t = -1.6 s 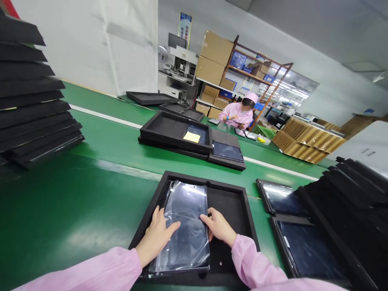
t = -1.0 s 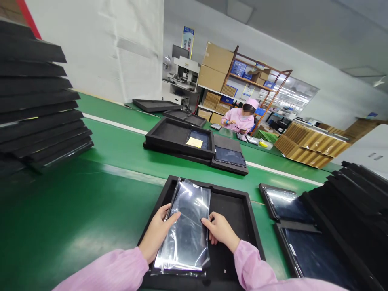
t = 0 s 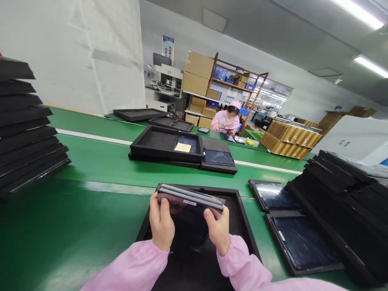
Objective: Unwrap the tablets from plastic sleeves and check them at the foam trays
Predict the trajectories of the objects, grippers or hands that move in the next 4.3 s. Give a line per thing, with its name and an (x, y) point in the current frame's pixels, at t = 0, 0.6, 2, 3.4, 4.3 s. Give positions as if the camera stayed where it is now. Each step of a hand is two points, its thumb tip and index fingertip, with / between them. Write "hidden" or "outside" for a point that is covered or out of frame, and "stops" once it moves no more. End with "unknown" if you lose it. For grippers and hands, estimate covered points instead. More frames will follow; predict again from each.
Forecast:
grey tablet: (189, 217) (194, 207) (192, 200) (200, 197) (198, 205)
tablet in plastic sleeve: (191, 209) (202, 208) (200, 200) (208, 197) (207, 205)
clear plastic sleeve: (189, 217) (192, 207) (190, 200) (197, 197) (195, 205)
left hand: (162, 194)/(167, 194) (196, 167)/(199, 177) (192, 162)/(196, 172) (198, 161)/(202, 171) (197, 166)/(201, 176)
right hand: (203, 208)/(203, 204) (199, 219)/(193, 200) (203, 202)/(193, 193) (209, 199)/(198, 191) (210, 213)/(198, 200)

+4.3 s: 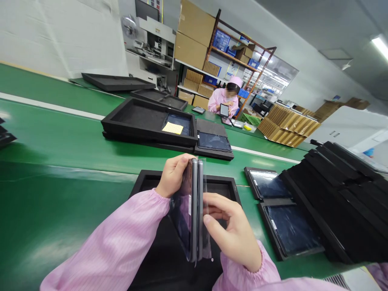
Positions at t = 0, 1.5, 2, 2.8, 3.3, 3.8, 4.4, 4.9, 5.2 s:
grey tablet: (189, 209) (190, 200) (182, 197) (169, 192) (178, 196) (179, 201) (177, 198) (176, 204) (180, 208)
tablet in plastic sleeve: (201, 209) (200, 201) (191, 199) (177, 196) (187, 199) (191, 203) (189, 201) (189, 206) (191, 209)
yellow sticker sheet: (173, 129) (173, 129) (173, 129) (173, 129) (181, 125) (185, 132) (187, 131) stops
clear plastic sleeve: (185, 209) (187, 199) (180, 197) (169, 192) (176, 196) (177, 200) (175, 198) (174, 203) (177, 207)
right hand: (204, 219)/(188, 202) (206, 224)/(186, 202) (246, 214)/(247, 229) (182, 129)/(184, 128) (178, 128)/(179, 127) (183, 135)/(183, 136) (184, 133)/(185, 134) (187, 130)/(187, 131) (189, 139)/(192, 141)

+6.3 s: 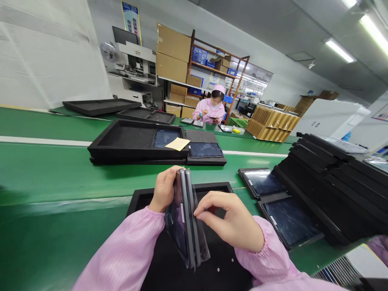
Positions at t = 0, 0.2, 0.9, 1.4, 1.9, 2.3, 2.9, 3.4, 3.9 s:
grey tablet: (181, 218) (181, 219) (181, 219) (180, 218) (181, 222) (177, 218) (113, 236) (110, 219) (106, 219)
tablet in plastic sleeve: (193, 218) (194, 218) (194, 218) (193, 217) (194, 221) (189, 217) (196, 143) (129, 130) (124, 136)
clear plastic sleeve: (179, 218) (179, 219) (178, 220) (177, 219) (178, 222) (175, 218) (116, 233) (110, 219) (106, 219)
left hand: (176, 167)/(183, 178) (176, 167)/(184, 177) (175, 166)/(184, 177) (173, 167)/(182, 178) (173, 170)/(182, 178) (164, 167)/(171, 176) (71, 193)/(106, 198) (83, 196)/(112, 202) (77, 194)/(110, 199)
right hand: (199, 213)/(193, 223) (199, 215)/(195, 226) (195, 215)/(191, 222) (193, 216)/(189, 223) (195, 220)/(198, 211) (171, 242)/(183, 184) (220, 134)/(221, 139) (132, 122)/(134, 125) (109, 134)/(110, 138)

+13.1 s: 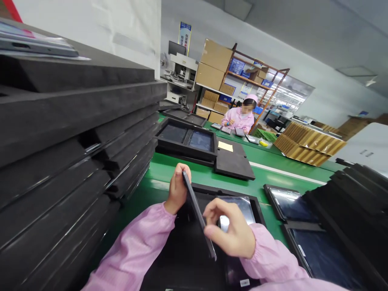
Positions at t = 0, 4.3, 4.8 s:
grey tablet: (198, 214) (201, 223) (202, 224)
clear plastic sleeve: (198, 214) (201, 223) (188, 225)
left hand: (176, 169)/(184, 176) (189, 256)/(189, 227) unknown
right hand: (204, 220)/(207, 218) (234, 226)/(234, 231) unknown

